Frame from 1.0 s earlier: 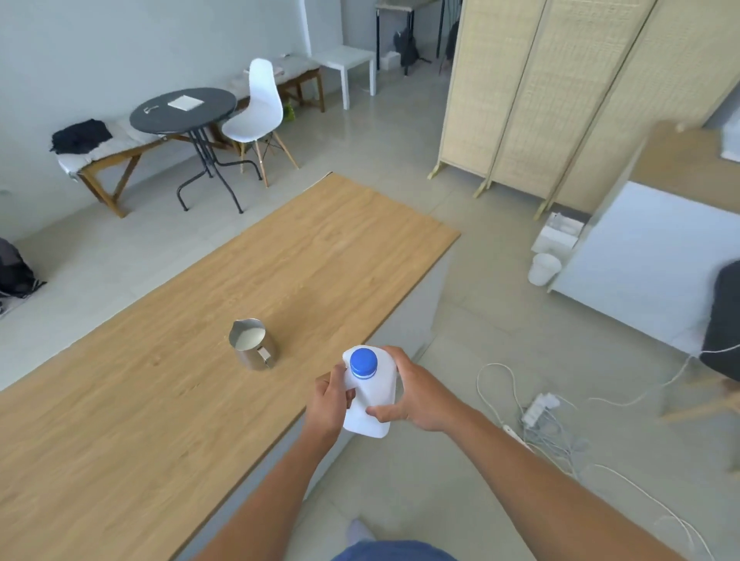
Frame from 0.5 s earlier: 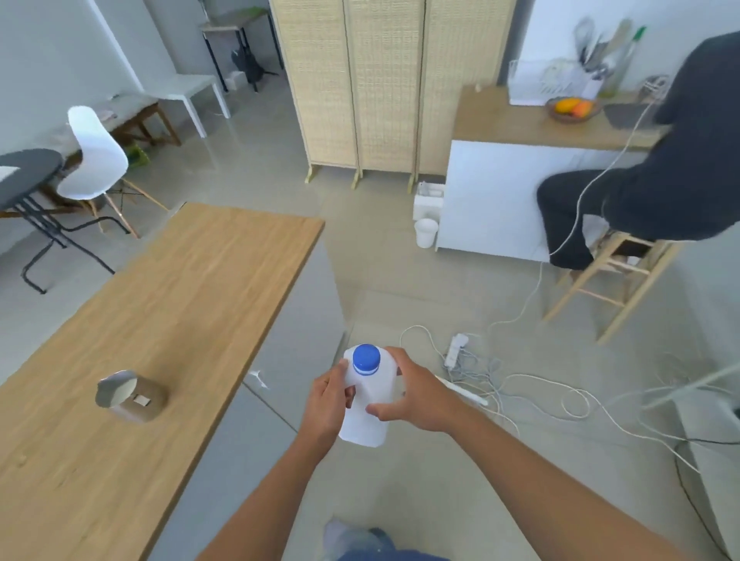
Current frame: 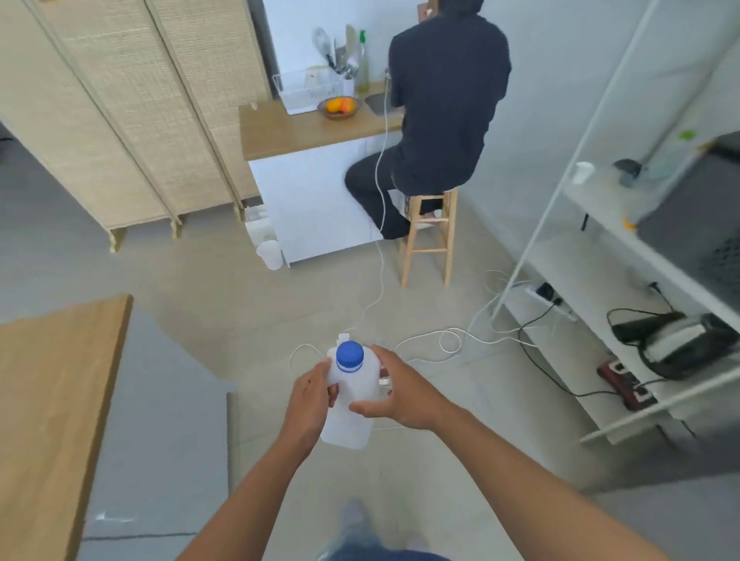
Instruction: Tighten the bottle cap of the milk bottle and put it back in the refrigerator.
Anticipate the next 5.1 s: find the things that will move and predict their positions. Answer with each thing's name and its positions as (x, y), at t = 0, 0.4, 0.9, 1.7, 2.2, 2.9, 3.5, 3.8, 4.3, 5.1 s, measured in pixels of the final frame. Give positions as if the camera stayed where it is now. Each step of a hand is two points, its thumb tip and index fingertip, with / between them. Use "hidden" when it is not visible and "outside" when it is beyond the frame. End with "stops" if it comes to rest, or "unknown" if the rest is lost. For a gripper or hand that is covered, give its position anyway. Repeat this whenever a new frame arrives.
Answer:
white milk bottle with blue cap: (350, 397) (425, 363) (501, 376) outside outside outside outside outside outside outside
left hand: (327, 363)/(331, 390) (414, 325)/(410, 350) (501, 339)/(484, 353) outside/(707, 401) outside outside outside outside outside outside
right hand: (353, 406)/(357, 353) (427, 369)/(443, 328) (516, 388)/(549, 377) outside outside outside outside outside outside outside

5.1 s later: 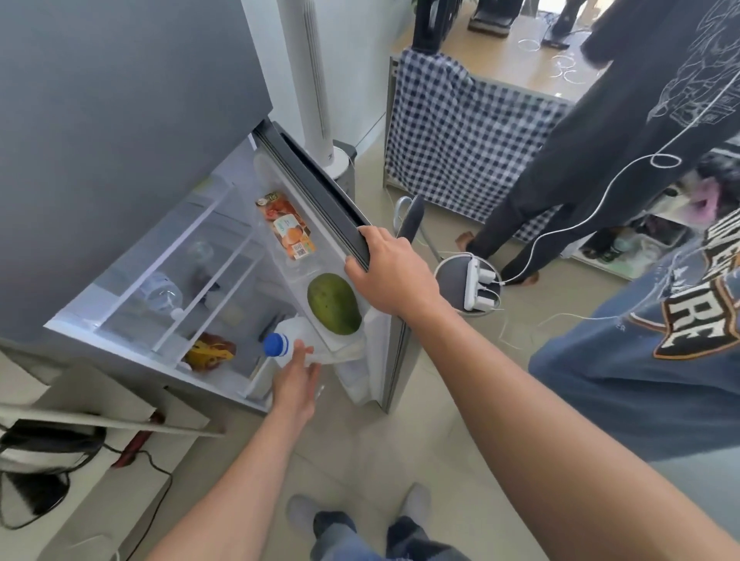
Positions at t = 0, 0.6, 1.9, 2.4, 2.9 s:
gray lower refrigerator door: (353, 272) (347, 275) (333, 305) (293, 326) (251, 328)
left hand: (305, 344)/(317, 352) (317, 343)/(326, 348) (203, 329)/(211, 312) (16, 338)/outside (1, 348)/outside
right hand: (350, 254)/(361, 230) (345, 258)/(356, 236) (292, 278)/(321, 217) (234, 292)/(273, 227) (165, 322)/(193, 256)

